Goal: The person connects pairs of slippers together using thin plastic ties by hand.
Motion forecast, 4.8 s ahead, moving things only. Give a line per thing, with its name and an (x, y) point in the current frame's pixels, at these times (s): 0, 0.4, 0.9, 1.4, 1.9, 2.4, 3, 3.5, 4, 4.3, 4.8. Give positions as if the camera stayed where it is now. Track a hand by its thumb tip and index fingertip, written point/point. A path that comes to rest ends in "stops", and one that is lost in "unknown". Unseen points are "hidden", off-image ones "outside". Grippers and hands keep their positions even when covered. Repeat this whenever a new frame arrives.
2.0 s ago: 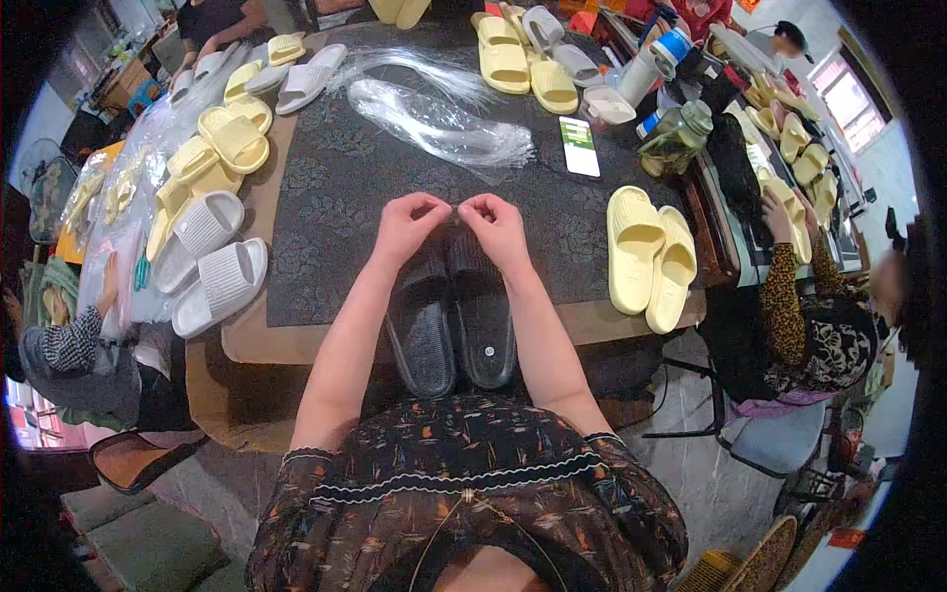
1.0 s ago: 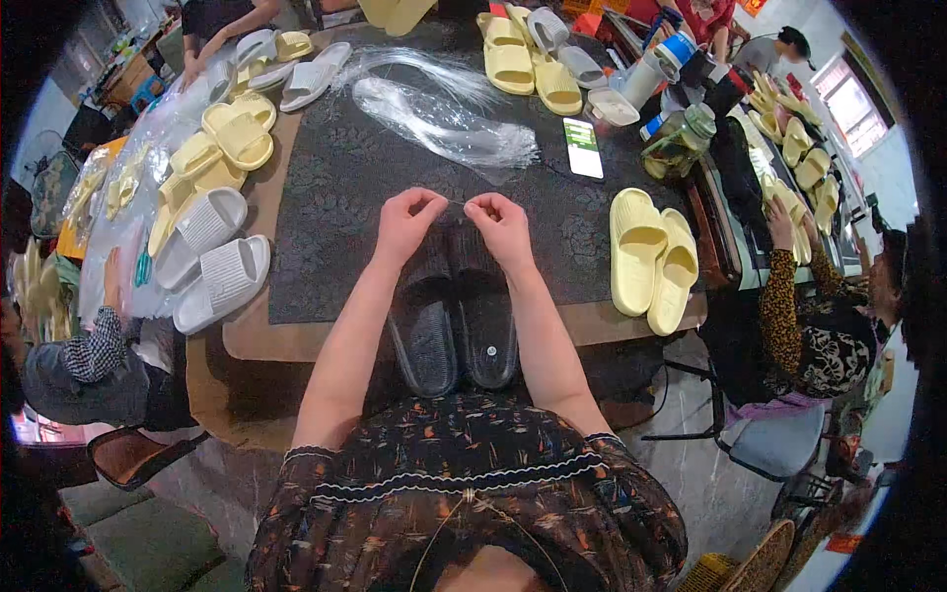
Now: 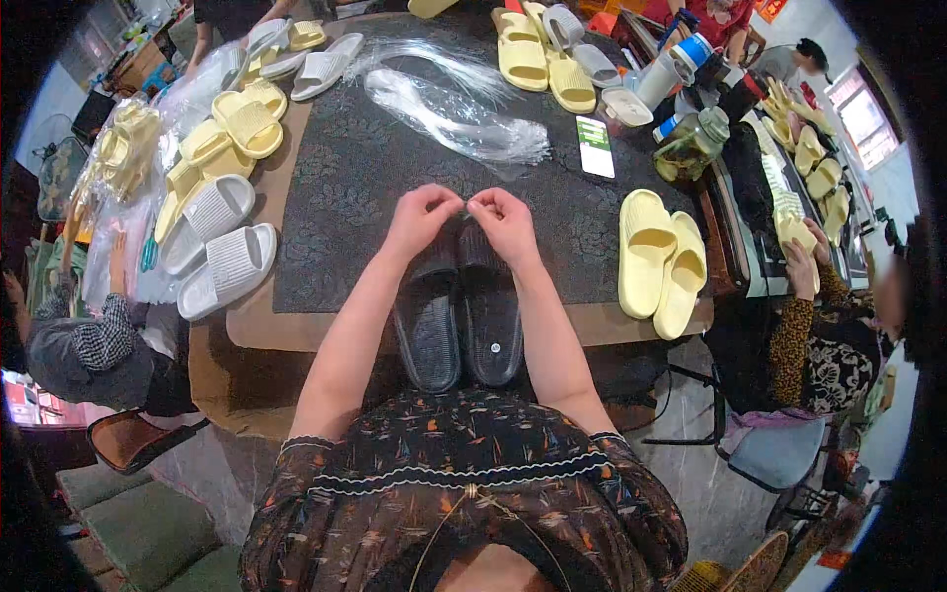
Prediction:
pair of black slippers: (459, 308) (459, 308) (459, 308) (459, 308) (443, 291) (578, 275) (663, 258) stops
light grey left slipper: (206, 221) (206, 221) (206, 221) (208, 218) (267, 244) (395, 297) (404, 280) (407, 285) (426, 285) stops
light grey right slipper: (228, 269) (228, 269) (228, 269) (228, 269) (318, 253) (473, 269) (493, 284) (493, 284) (494, 274) stops
left hand: (457, 203)/(453, 200) (459, 205)/(458, 203) (414, 187)/(410, 172) (205, 258)/(185, 241) (281, 234)/(274, 224) (422, 299)/(420, 277) (430, 295)/(424, 256) (405, 263)/(407, 245) (456, 202)/(452, 193) (454, 194)/(456, 190) (455, 195)/(450, 189)
right hand: (476, 204)/(477, 204) (474, 207)/(475, 207) (484, 192)/(486, 188) (480, 311)/(497, 301) (442, 283)/(465, 287) (585, 279)/(601, 292) (631, 229)/(650, 226) (441, 207)/(442, 203) (487, 170)/(488, 173) (477, 177)/(479, 172) (484, 178)/(486, 179)

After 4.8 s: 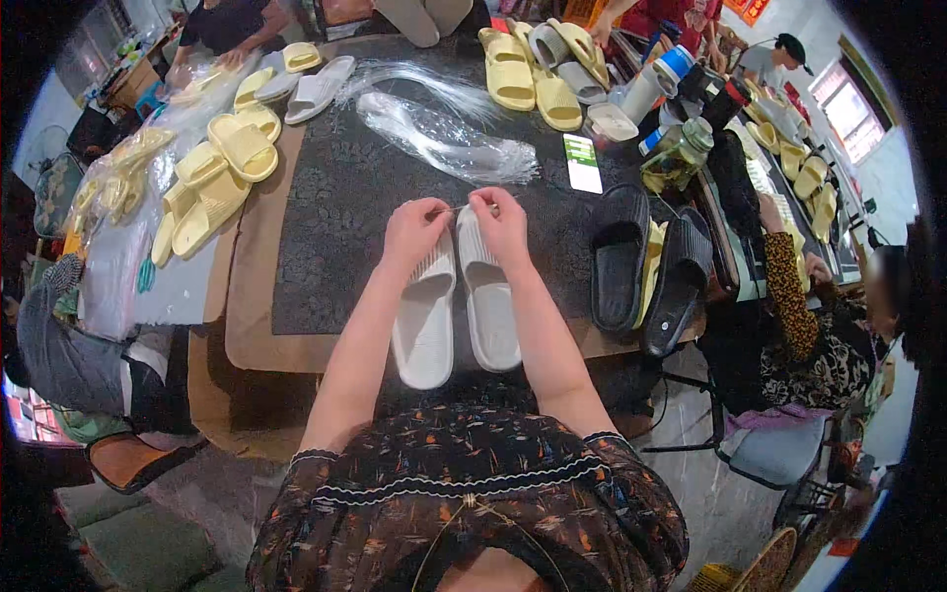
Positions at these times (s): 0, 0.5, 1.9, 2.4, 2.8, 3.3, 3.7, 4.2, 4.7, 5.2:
right hand: (477, 198)/(478, 199) (465, 205)/(468, 205) (459, 211)/(463, 209) (467, 203)/(468, 203) (459, 213)/(461, 210) (469, 202)/(470, 203) (459, 213)/(461, 211) (468, 202)/(470, 204) stops

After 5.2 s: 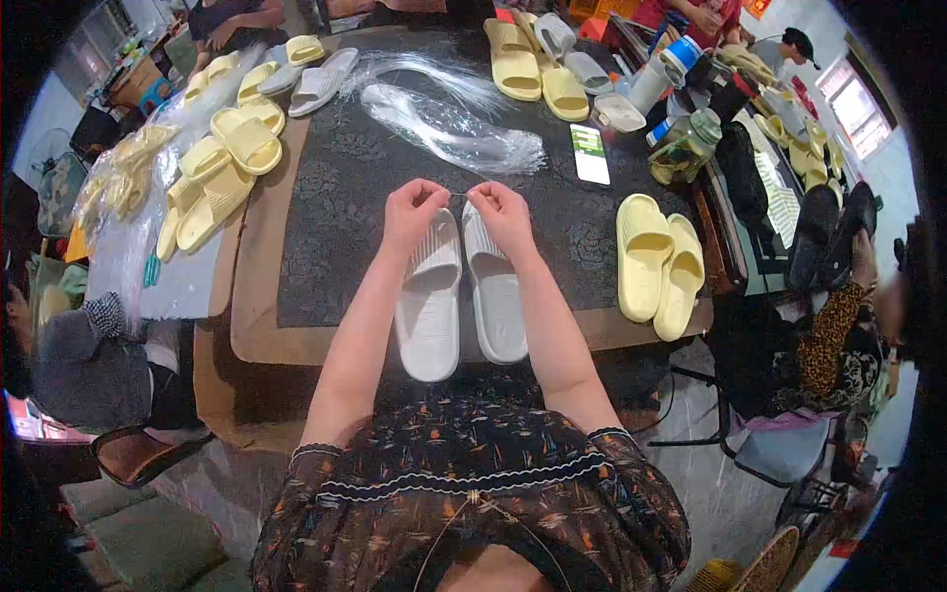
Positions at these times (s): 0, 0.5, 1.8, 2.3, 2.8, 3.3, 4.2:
light grey left slipper: (429, 296) (429, 296) (440, 299) (438, 297) (490, 283) (674, 244) (669, 225)
light grey right slipper: (496, 286) (496, 286) (504, 276) (502, 275) (560, 264) (732, 249) (707, 248)
yellow left slipper: (247, 141) (247, 141) (247, 141) (247, 141) (247, 141) (381, 230) (426, 304)
yellow right slipper: (203, 160) (203, 160) (203, 160) (204, 169) (400, 301) (424, 315) (501, 293)
left hand: (444, 195)/(444, 194) (423, 180)/(424, 184) (209, 140)/(191, 136) (229, 168)/(212, 164) (391, 314)/(402, 294) (370, 263)/(366, 231) (450, 313)/(438, 310)
right hand: (472, 195)/(474, 196) (500, 188)/(500, 185) (476, 297)/(496, 295) (473, 293)/(494, 293) (532, 291)/(551, 293) (704, 244)/(716, 253) (519, 266)/(508, 231)

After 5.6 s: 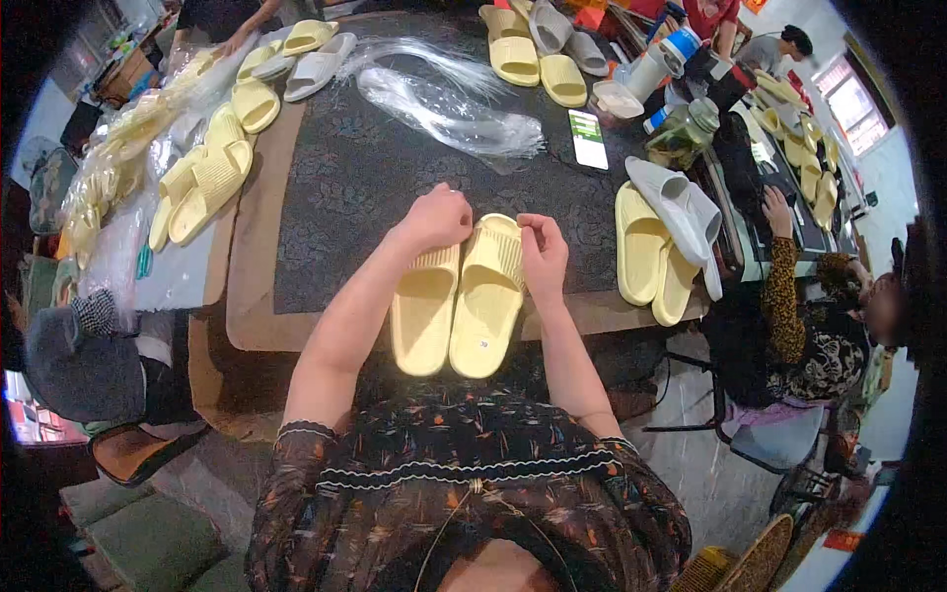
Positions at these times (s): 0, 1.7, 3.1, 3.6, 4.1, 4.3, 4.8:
left hand: (465, 229)/(462, 226) (442, 205)/(446, 207) stops
right hand: (527, 229)/(522, 222) (478, 182)/(473, 187) (468, 187)/(466, 186) (461, 195)/(459, 194) (471, 186)/(470, 186) (461, 195)/(459, 195) (462, 193)/(459, 193)

